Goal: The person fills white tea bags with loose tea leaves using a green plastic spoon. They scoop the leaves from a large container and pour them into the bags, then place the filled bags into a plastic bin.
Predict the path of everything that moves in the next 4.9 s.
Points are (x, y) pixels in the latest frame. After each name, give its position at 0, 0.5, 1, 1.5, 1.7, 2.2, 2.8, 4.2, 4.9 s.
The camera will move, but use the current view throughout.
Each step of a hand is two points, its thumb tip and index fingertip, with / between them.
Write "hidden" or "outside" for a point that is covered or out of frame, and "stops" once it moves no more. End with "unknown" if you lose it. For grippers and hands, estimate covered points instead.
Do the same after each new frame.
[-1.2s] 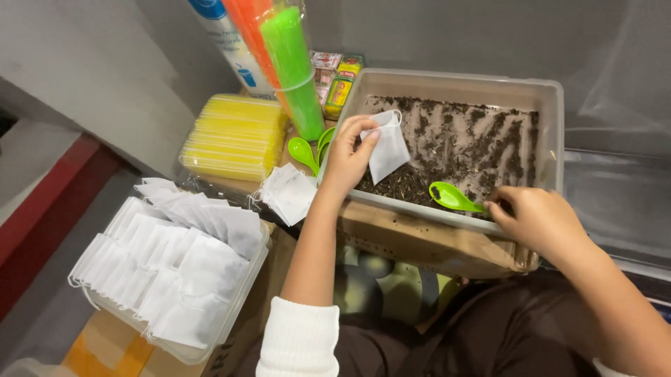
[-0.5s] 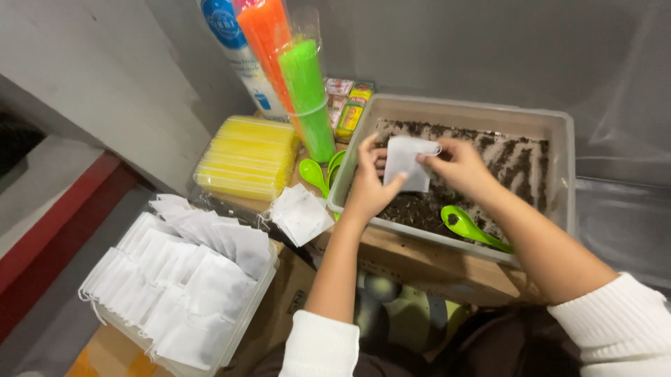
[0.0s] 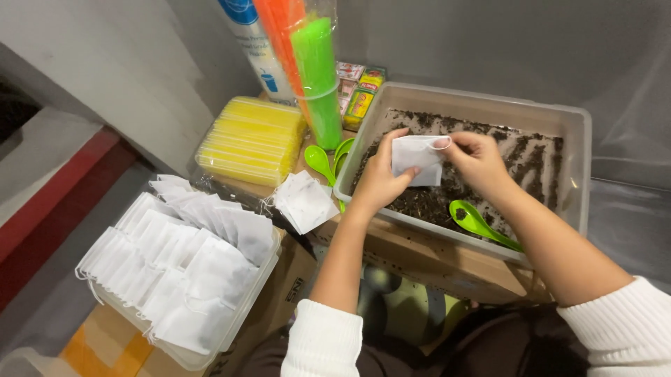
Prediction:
white filled tea bag: (418, 160) (417, 167) (418, 167) (417, 167) (416, 168) (420, 162) (424, 133) (352, 187) (185, 321)
left hand: (417, 173)/(407, 133) (408, 161)/(410, 161) (412, 156)/(413, 161) (410, 158)/(415, 162) (411, 159)/(416, 160) (412, 160)/(413, 157) (436, 172)/(412, 154) (323, 195)/(314, 177) (140, 338)/(139, 326)
right hand: (435, 143)/(434, 148) (463, 121)/(467, 107) (428, 159)/(433, 156) (430, 154)/(428, 154) (428, 152)/(434, 154) (431, 155)/(436, 147) (430, 155)/(433, 155) (381, 194)/(363, 192) (214, 308)/(176, 309)

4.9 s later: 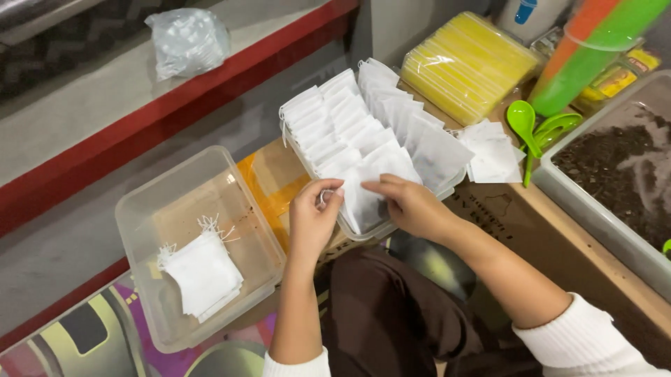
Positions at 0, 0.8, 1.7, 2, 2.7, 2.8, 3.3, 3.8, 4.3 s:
white empty tea bag: (493, 158) (493, 158) (511, 176) (527, 167) outside outside outside (666, 192) outside
left hand: (340, 192)/(342, 182) (376, 220)/(372, 196) (516, 159)/(511, 158) (555, 151)/(541, 140) outside outside outside (666, 208)/outside outside
right hand: (391, 201)/(363, 185) (488, 190)/(489, 167) (531, 208)/(530, 205) (572, 205)/(581, 186) outside outside outside outside outside

